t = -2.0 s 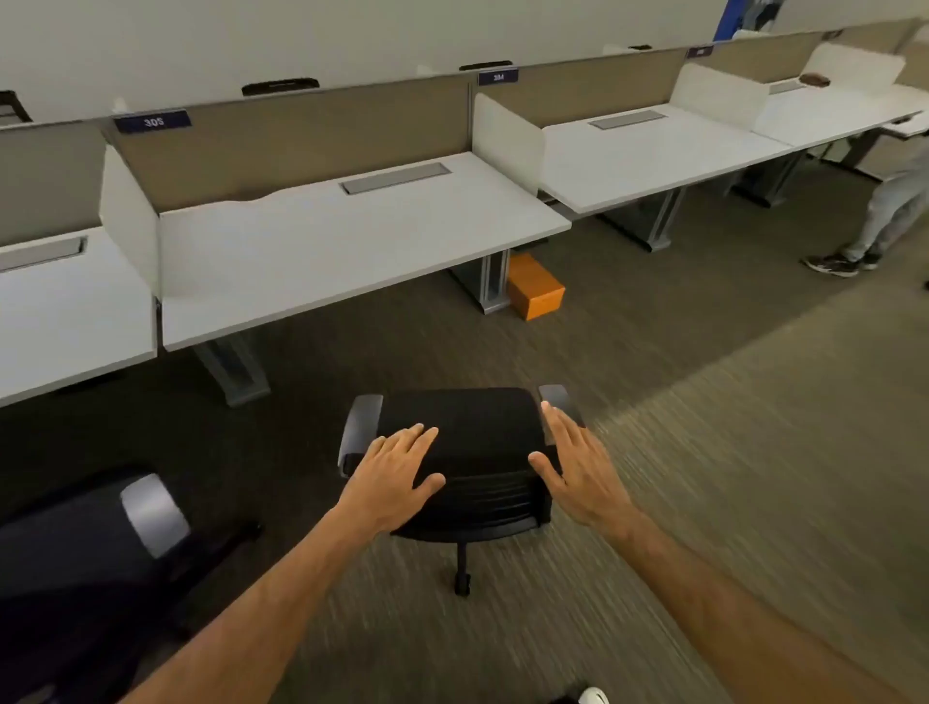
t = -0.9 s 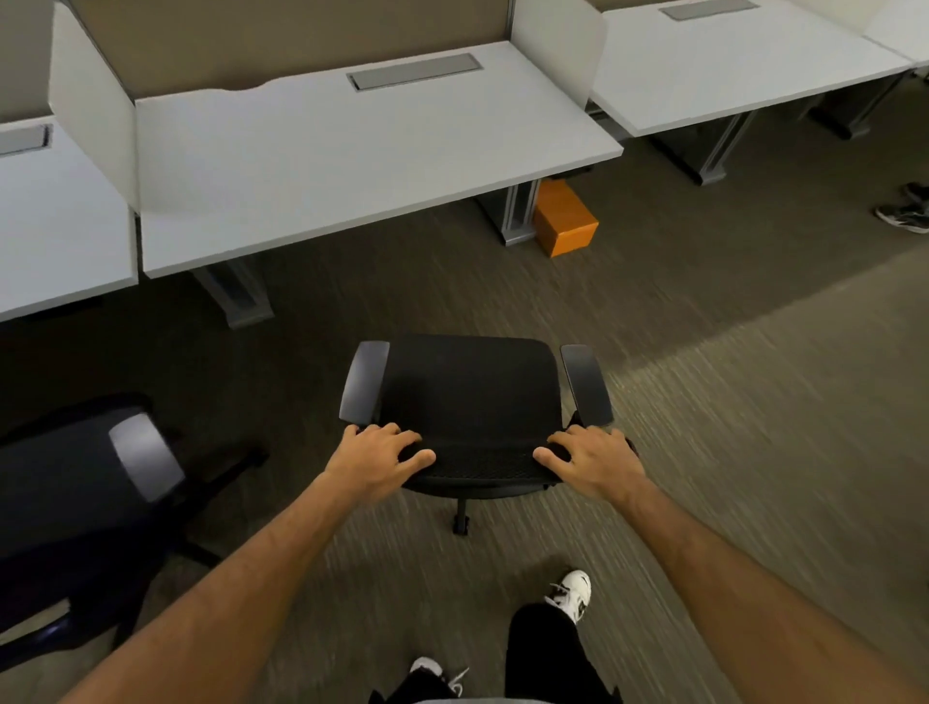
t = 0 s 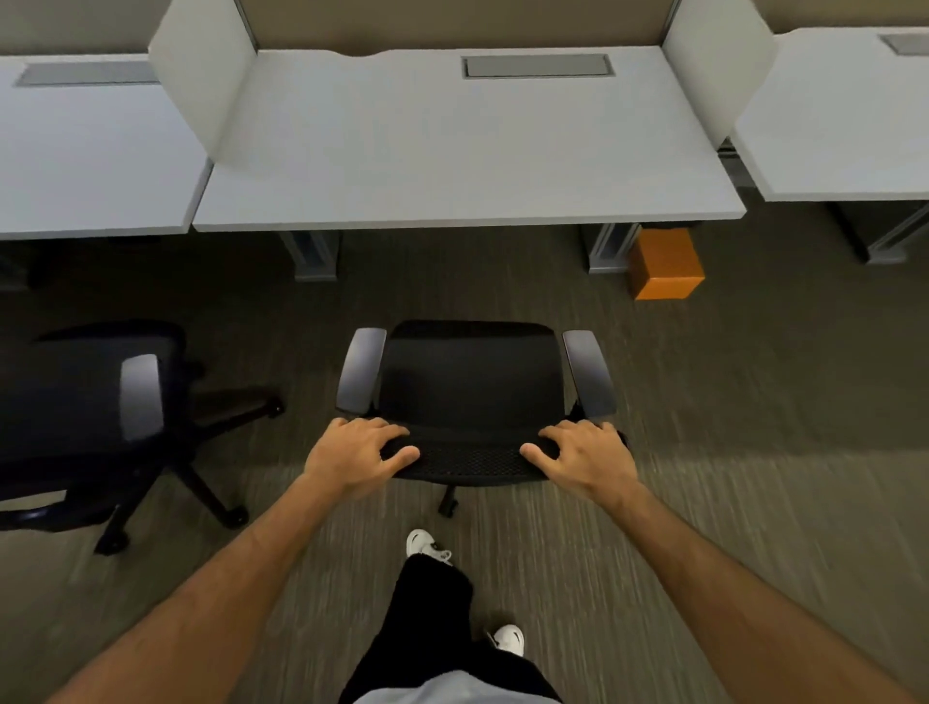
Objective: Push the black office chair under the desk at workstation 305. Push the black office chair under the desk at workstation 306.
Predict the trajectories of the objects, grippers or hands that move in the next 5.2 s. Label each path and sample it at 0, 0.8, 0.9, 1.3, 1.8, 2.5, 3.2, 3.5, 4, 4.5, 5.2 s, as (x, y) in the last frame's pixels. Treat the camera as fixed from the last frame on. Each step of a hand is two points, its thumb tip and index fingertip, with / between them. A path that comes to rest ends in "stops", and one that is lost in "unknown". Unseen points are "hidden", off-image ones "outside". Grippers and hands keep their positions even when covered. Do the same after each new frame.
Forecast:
black office chair with slatted back: (470, 424) (472, 323) (475, 318) (482, 297) (479, 294) (444, 299) stops
left hand: (415, 442)/(404, 428) (430, 292)/(420, 294) (437, 280)/(425, 284) (452, 234)/(439, 244) (435, 224)/(416, 227) (57, 331)/outside outside outside unknown
right hand: (526, 443)/(542, 434) (521, 289)/(536, 301) (526, 274)/(539, 286) (534, 226)/(543, 242) (501, 196)/(498, 212) (144, 282)/(104, 256) outside outside outside outside outside

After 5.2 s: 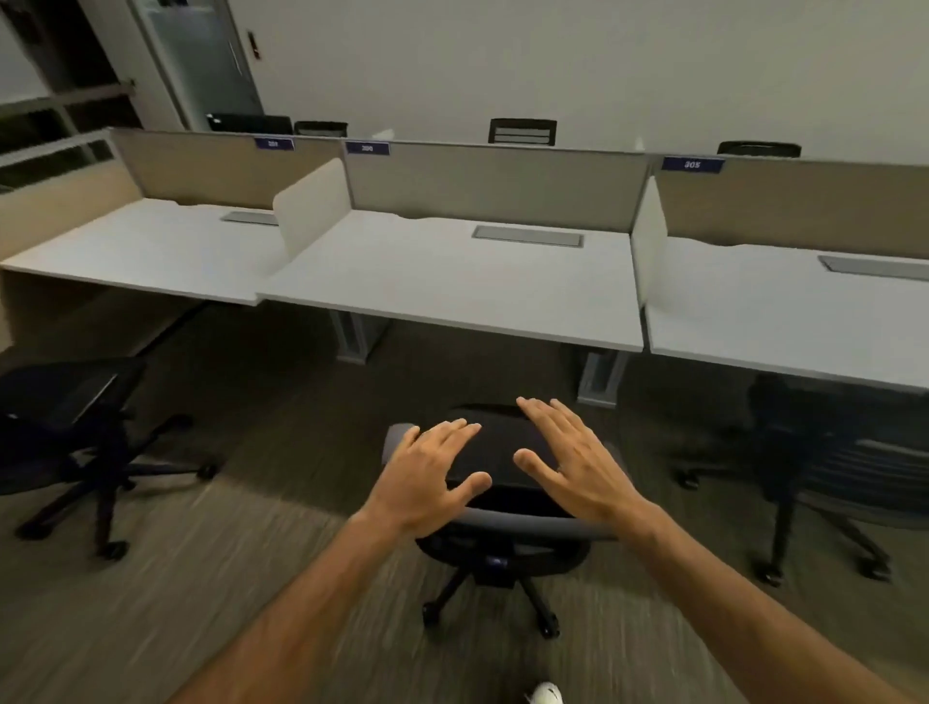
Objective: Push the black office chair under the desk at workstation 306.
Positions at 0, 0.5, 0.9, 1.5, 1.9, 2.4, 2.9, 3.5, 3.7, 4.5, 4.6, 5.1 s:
black office chair with gray top rail: (501, 501) (501, 501) (501, 501) (502, 501) (498, 491) (483, 456) (466, 430) (455, 397) (451, 390) (438, 373) (436, 371) (226, 343)
left hand: (486, 472)/(476, 421) (486, 527)/(481, 479) (471, 530)/(473, 485) (467, 499)/(468, 469) (462, 470)/(461, 446) (429, 411)/(433, 397) (400, 367)/(409, 357) (396, 327)/(404, 321) (391, 317)/(399, 312) (380, 306)/(387, 298) (380, 304)/(386, 294) (288, 300)/(273, 291)
right hand: (517, 450)/(522, 398) (567, 527)/(575, 476) (577, 538)/(576, 495) (571, 529)/(575, 482) (558, 498)/(563, 457) (511, 438)/(525, 409) (469, 397)/(491, 377) (457, 347)/(477, 336) (450, 336)/(470, 327) (435, 313)/(453, 308) (441, 309)/(453, 304) (339, 278)/(335, 269)

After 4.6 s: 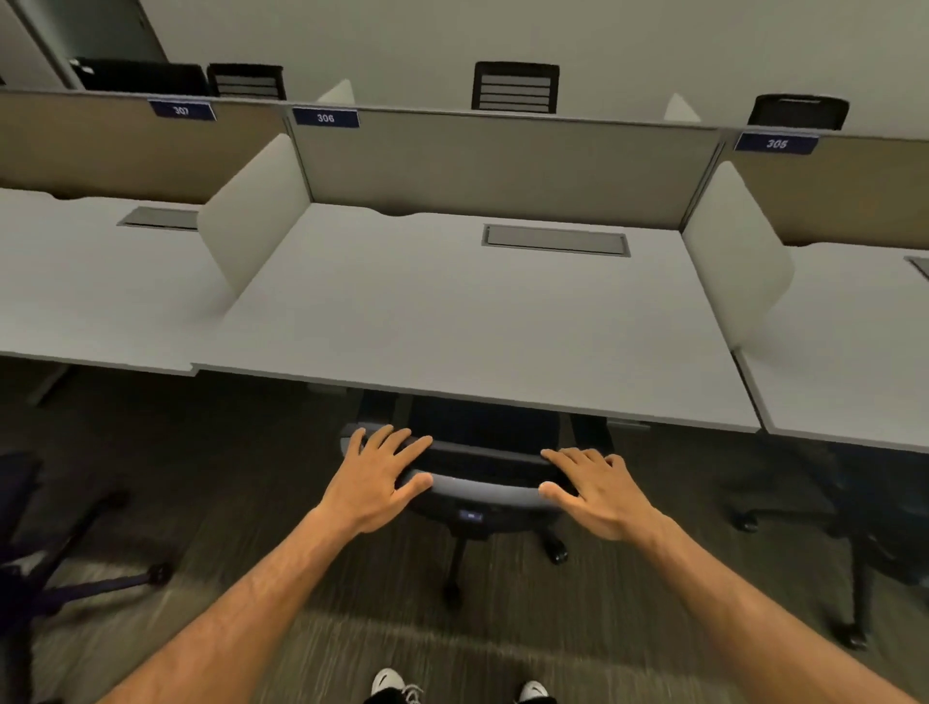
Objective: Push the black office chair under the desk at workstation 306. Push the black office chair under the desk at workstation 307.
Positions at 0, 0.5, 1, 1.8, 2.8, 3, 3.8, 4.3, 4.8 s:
black office chair with gray top rail: (476, 473) (198, 479) stops
black office chair with slatted back: (17, 537) (17, 537) (17, 537) (17, 537) (17, 537) (17, 537) (17, 537) (17, 537) outside
left hand: (428, 471)/(427, 434) (269, 577)/(230, 526) outside unknown
right hand: (542, 483)/(544, 446) (370, 498)/(351, 453) outside unknown

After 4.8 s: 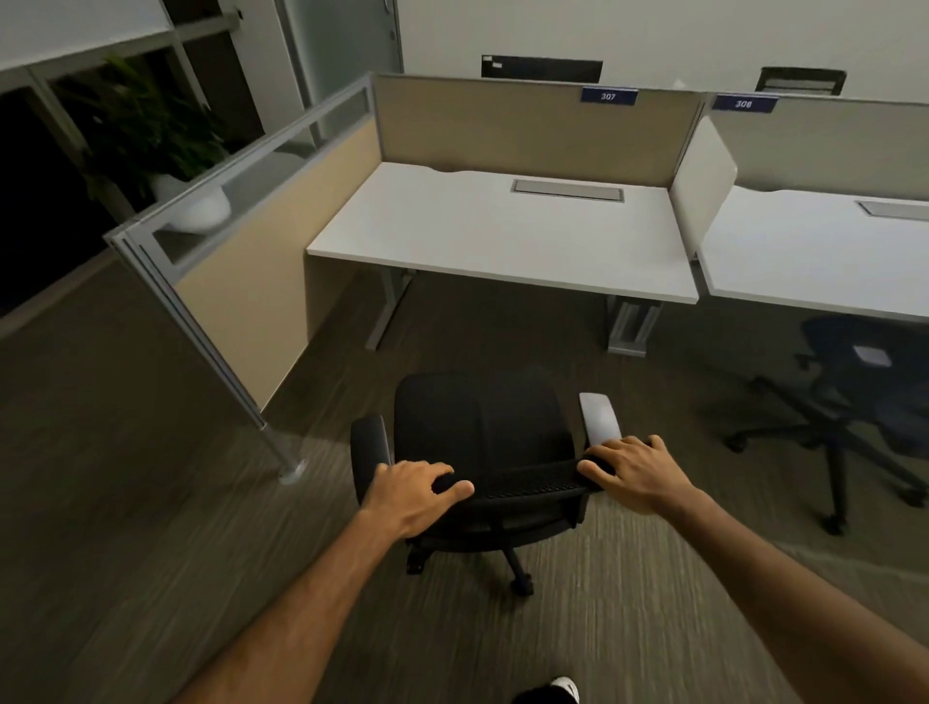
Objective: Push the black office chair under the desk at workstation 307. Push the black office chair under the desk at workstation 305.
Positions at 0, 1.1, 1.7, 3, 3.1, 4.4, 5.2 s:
black office chair with slatted back: (486, 467) (480, 412) (457, 354) (392, 260) (392, 257) (495, 199) hidden
left hand: (471, 479)/(449, 468) (441, 374)/(429, 376) (413, 303)/(405, 312) (356, 219)/(357, 233) (355, 217)/(356, 231) (679, 254)/(695, 249) outside
right hand: (582, 459)/(584, 455) (533, 371)/(544, 384) (491, 302)/(504, 318) (420, 230)/(434, 229) (419, 228)/(432, 229) (705, 275)/(741, 257) outside

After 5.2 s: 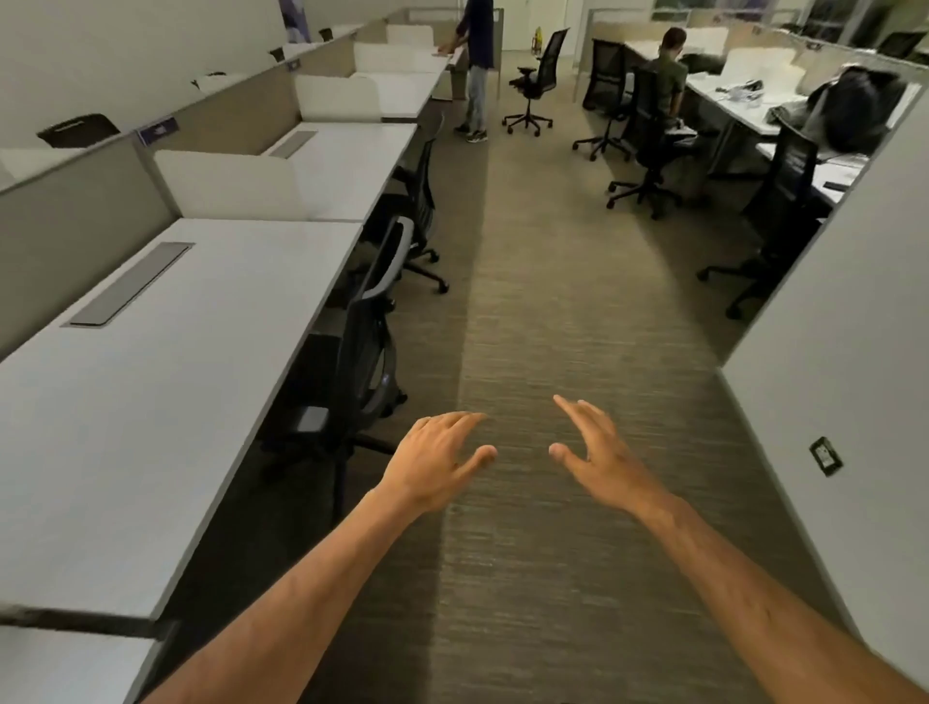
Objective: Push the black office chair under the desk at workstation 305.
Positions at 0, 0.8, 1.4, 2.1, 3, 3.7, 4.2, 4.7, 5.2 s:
left hand: (495, 445)/(483, 411) (568, 238)/(556, 232) (559, 164)/(552, 163) (580, 113)/(572, 107) (548, 97)/(542, 94) (500, 94)/(489, 95) (462, 106)/(450, 108) (439, 128)/(427, 135) (442, 128)/(435, 142)
right hand: (552, 445)/(557, 397) (591, 254)/(593, 229) (577, 181)/(582, 168) (587, 126)/(590, 111) (554, 94)/(557, 88) (506, 93)/(498, 91) (472, 99)/(462, 95) (446, 115)/(436, 116) (447, 117)/(440, 124)

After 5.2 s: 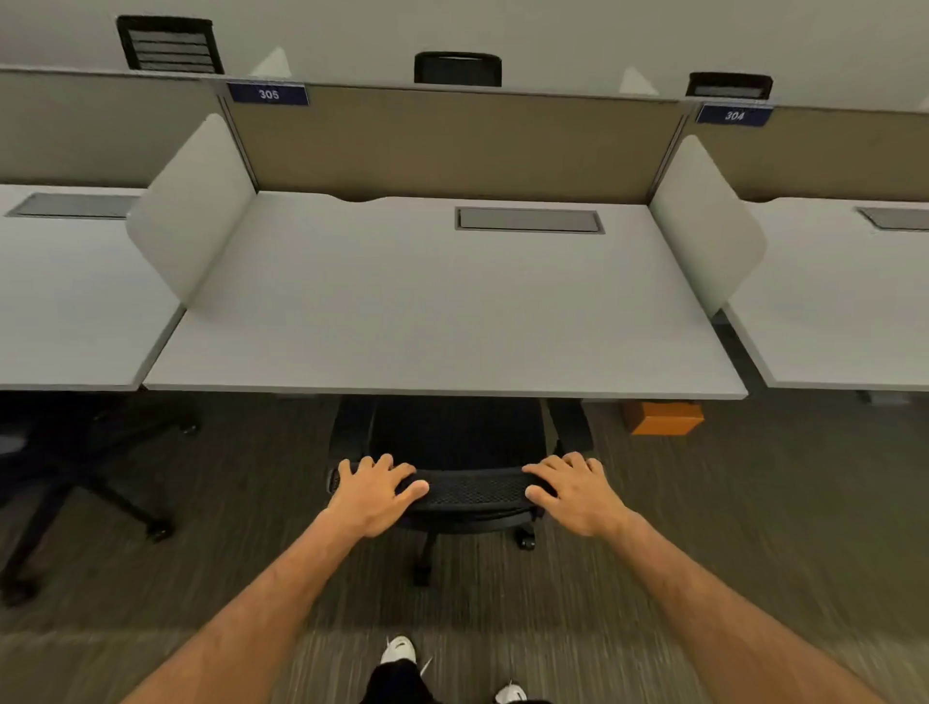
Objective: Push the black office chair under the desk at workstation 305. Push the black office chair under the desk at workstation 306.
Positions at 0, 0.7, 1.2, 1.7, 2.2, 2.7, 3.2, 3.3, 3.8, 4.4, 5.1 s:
black office chair with slatted back: (464, 472) (463, 478) (468, 444) (472, 423) (453, 416) (453, 416) hidden hidden hidden hidden hidden
left hand: (422, 482)/(412, 471) (409, 470)/(393, 469) (414, 400)/(399, 404) (423, 378)/(408, 382) (418, 387)/(394, 374) (236, 526)/(171, 521) outside outside outside outside outside
right hand: (530, 485)/(527, 468) (531, 468)/(537, 471) (520, 401)/(527, 411) (523, 372)/(530, 384) (507, 377)/(504, 375) (276, 487)/(249, 464) outside outside outside outside outside

